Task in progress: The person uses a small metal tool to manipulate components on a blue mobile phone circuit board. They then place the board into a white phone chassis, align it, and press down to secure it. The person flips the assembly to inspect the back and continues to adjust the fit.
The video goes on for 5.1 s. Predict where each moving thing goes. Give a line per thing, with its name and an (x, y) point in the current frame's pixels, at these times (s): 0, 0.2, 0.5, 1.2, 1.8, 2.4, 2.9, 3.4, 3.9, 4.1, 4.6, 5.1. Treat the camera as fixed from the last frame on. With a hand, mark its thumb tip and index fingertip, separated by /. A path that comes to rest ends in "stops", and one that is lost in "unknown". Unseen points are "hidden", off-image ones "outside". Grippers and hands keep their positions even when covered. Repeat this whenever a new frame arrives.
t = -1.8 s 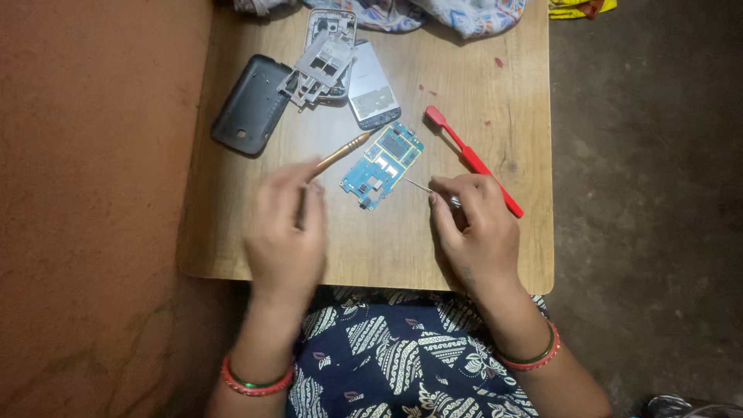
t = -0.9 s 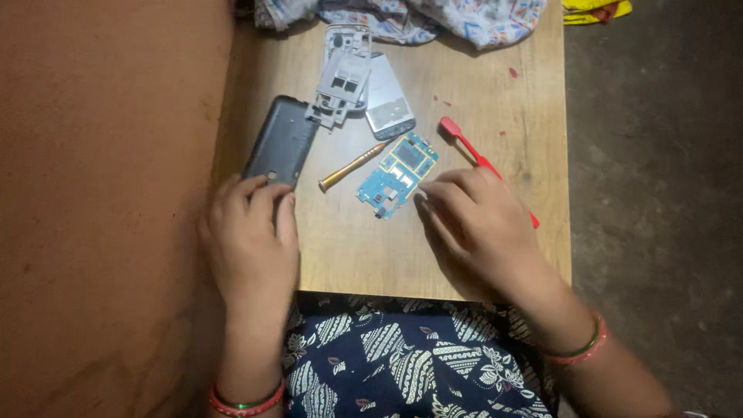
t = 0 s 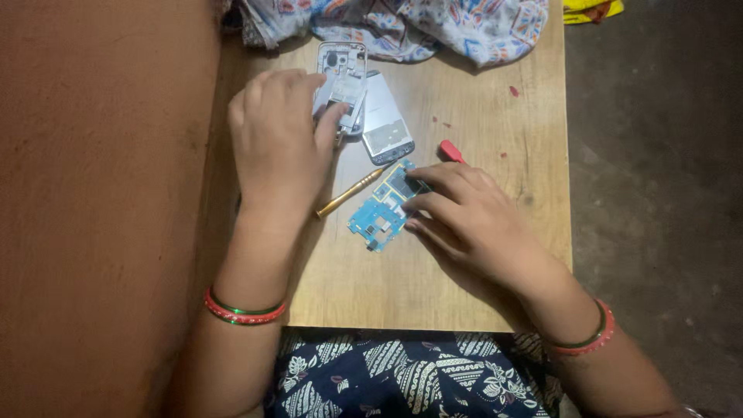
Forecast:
blue phone circuit board: (388, 206) (388, 207) (388, 214) (380, 213) (376, 209) (374, 211) (377, 214) (377, 205) (382, 193) (379, 206) (380, 218) (382, 217)
silver metal shield plate: (342, 99) (344, 102) (340, 101) (352, 85) (372, 216) (377, 213) (381, 216) (380, 210) (387, 200) (386, 213) (385, 223) (386, 222)
left hand: (346, 108)/(323, 75) (356, 135)/(328, 111) (349, 135)/(320, 101) (332, 104)/(326, 82) (355, 204)/(354, 180) (366, 250)/(329, 202) (363, 249)/(341, 190) (348, 232)/(332, 164) (353, 200)/(367, 180) (375, 222)/(380, 205) (375, 229)/(374, 214) (377, 228)/(378, 213)
right hand: (410, 229)/(412, 210) (417, 225)/(412, 193) (417, 229)/(412, 201) (416, 205)/(413, 180) (402, 237)/(395, 179) (407, 229)/(392, 182) (410, 236)/(393, 191) (401, 228)/(393, 182) (424, 214)/(421, 178) (423, 222)/(413, 187) (421, 232)/(411, 201) (421, 226)/(416, 199)

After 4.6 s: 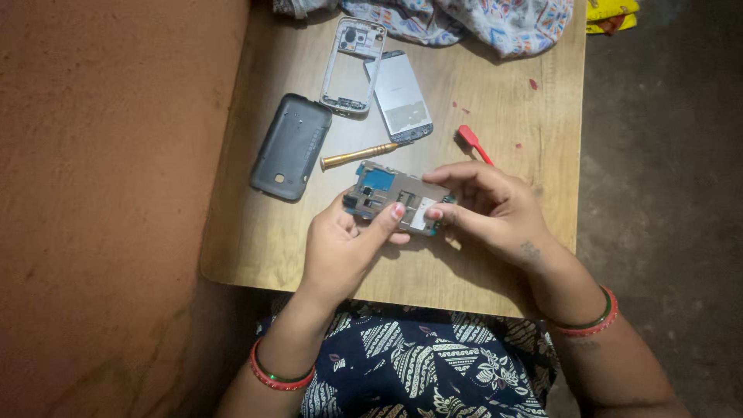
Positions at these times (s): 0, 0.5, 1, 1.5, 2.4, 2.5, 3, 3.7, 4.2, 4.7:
blue phone circuit board: (397, 199) (398, 199) (402, 200) (441, 140) (487, 108) (487, 109) (485, 119) (425, 163) (419, 176) (422, 180)
silver metal shield plate: (404, 202) (405, 202) (410, 203) (444, 147) (490, 114) (490, 115) (488, 127) (433, 170) (425, 180) (430, 184)
white phone chassis frame: (353, 67) (353, 67) (353, 67) (353, 67) (373, 55) (372, 63) (397, 146) (403, 174) (403, 183) (409, 187)
left hand: (395, 207)/(394, 193) (397, 206)/(397, 192) (399, 208)/(401, 194) (350, 166)/(362, 154) (341, 48)/(332, 32) (345, 68)/(335, 29) (371, 154)/(353, 110) (391, 186)/(373, 126) (396, 199)/(380, 132) (398, 205)/(391, 137)
right hand: (439, 214)/(432, 182) (439, 208)/(435, 182) (439, 205)/(435, 192) (474, 162)/(473, 149) (512, 128)/(515, 117) (512, 129)/(515, 118) (513, 142)/(515, 127) (464, 173)/(461, 142) (456, 182)/(450, 155) (459, 183)/(451, 153)

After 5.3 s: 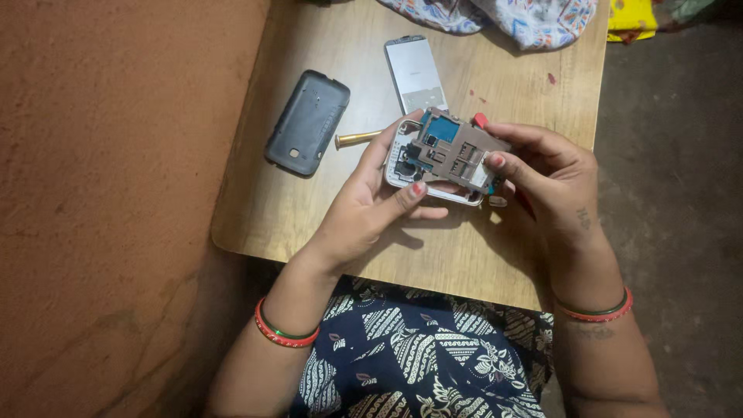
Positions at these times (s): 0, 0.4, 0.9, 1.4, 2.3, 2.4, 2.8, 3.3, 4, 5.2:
blue phone circuit board: (456, 151) (447, 163) (442, 166) (446, 168) (437, 170) (433, 167) (431, 163) (431, 164) (427, 170) (433, 167)
silver metal shield plate: (464, 157) (455, 167) (448, 170) (452, 170) (443, 171) (441, 170) (433, 165) (435, 166) (430, 171) (441, 167)
left hand: (423, 184)/(419, 116) (423, 182)/(418, 115) (420, 183)/(418, 120) (422, 182)/(421, 122) (419, 174)/(426, 131) (413, 168)/(420, 131) (402, 160)/(411, 126) (406, 159)/(410, 133) (400, 167)/(406, 143) (414, 178)/(414, 156)
right hand: (493, 161)/(493, 129) (486, 164)/(482, 136) (478, 173)/(473, 140) (484, 167)/(477, 139) (469, 169)/(468, 138) (467, 167)/(472, 130) (494, 171)/(488, 133) (488, 178)/(487, 141) (477, 191)/(480, 154) (467, 164)/(496, 138)

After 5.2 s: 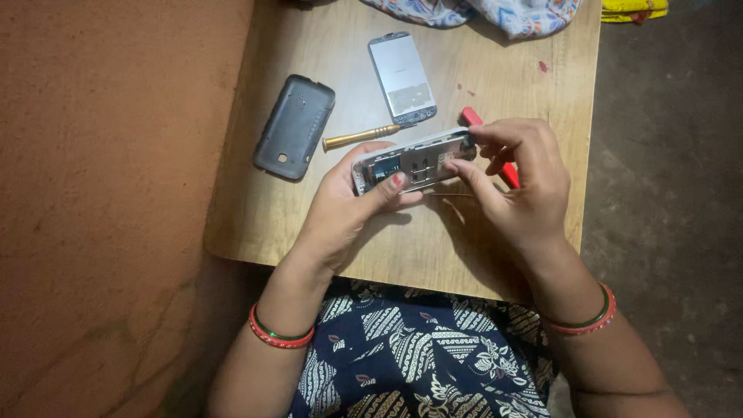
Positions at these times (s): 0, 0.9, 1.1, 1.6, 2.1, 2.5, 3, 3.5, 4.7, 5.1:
blue phone circuit board: (418, 164) (426, 169) (421, 166) (403, 165) (410, 178) (414, 175) (424, 174) (425, 176) (443, 180) (435, 179)
white phone chassis frame: (414, 164) (419, 170) (416, 169) (398, 170) (405, 178) (410, 174) (423, 173) (424, 175) (441, 180) (432, 179)
left hand: (398, 177)/(399, 154) (395, 187)/(402, 132) (402, 202)/(406, 130) (374, 156)/(397, 126) (384, 168)/(402, 142) (396, 174)/(398, 143) (405, 179)/(404, 146) (407, 180)/(413, 155) (395, 166)/(417, 151) (391, 162)/(409, 157)
right hand: (453, 160)/(480, 132) (471, 162)/(473, 164) (466, 168)/(465, 169) (455, 192)/(441, 175) (489, 155)/(449, 141) (480, 160)/(457, 143) (480, 157)/(472, 145) (471, 165)/(463, 154) (453, 175)/(456, 165) (433, 185)/(449, 144)

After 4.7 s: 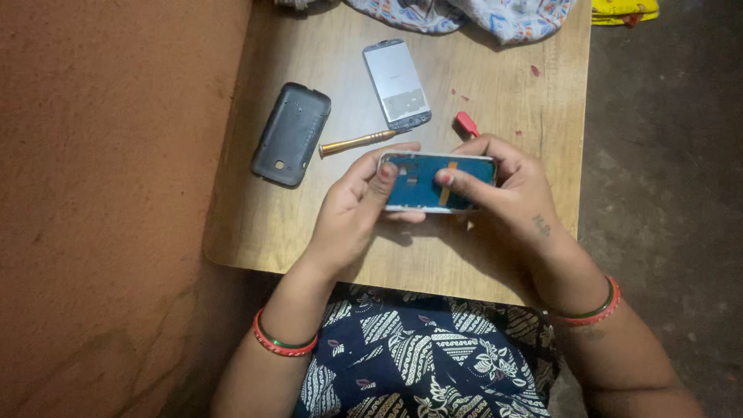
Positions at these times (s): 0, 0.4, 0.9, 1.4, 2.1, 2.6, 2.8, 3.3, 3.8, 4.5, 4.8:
blue phone circuit board: (438, 183) (430, 182) (422, 184) (430, 197) (421, 177) (433, 209) (439, 208) (440, 213) (445, 196) stops
white phone chassis frame: (437, 183) (427, 182) (421, 184) (427, 196) (419, 177) (430, 208) (437, 207) (437, 212) (426, 208) stops
left hand: (389, 170)/(412, 155) (386, 167)/(404, 161) (385, 166)/(405, 169) (401, 177)/(413, 172) (385, 166)/(410, 143) (394, 171)/(419, 160) (399, 169)/(423, 164) (401, 176)/(418, 165) (397, 172)/(412, 157) (394, 172)/(406, 154) (391, 168)/(402, 149)
right hand: (447, 178)/(451, 168) (428, 189)/(442, 147) (422, 199)/(426, 151) (438, 178)/(429, 161) (414, 206)/(422, 147) (419, 201)/(440, 171) (435, 189)/(440, 180) (437, 187)/(442, 177) (450, 164)/(455, 154) (450, 166)/(451, 153) (449, 172)/(447, 159)

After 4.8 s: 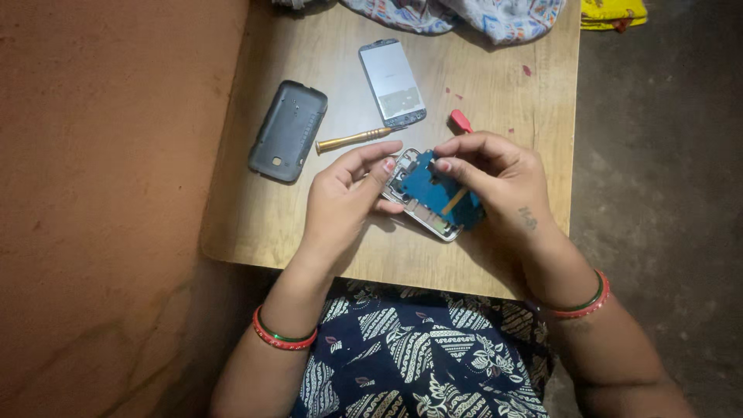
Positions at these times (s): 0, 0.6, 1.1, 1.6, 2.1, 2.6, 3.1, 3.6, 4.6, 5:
blue phone circuit board: (443, 192) (420, 188) (421, 186) (418, 179) (413, 174) (410, 180) (418, 182) (419, 177) (402, 186) (405, 189)
white phone chassis frame: (421, 199) (414, 186) (416, 185) (414, 178) (410, 173) (401, 178) (398, 180) (394, 178) (375, 161) (377, 161)
left hand: (389, 162)/(400, 144) (390, 162)/(397, 144) (395, 167)/(403, 142) (395, 172)/(395, 136) (382, 163)/(378, 133) (404, 204)/(395, 134) (399, 209)/(393, 133) (387, 189)/(390, 135) (387, 186)/(372, 127) (396, 192)/(369, 125)
right hand: (446, 166)/(444, 153) (428, 167)/(431, 152) (424, 163)/(430, 146) (420, 174)/(426, 152) (401, 211)/(411, 151) (413, 219)/(417, 153) (420, 224)/(426, 153) (424, 218)/(425, 153) (401, 224)/(407, 155) (400, 228)/(408, 162)

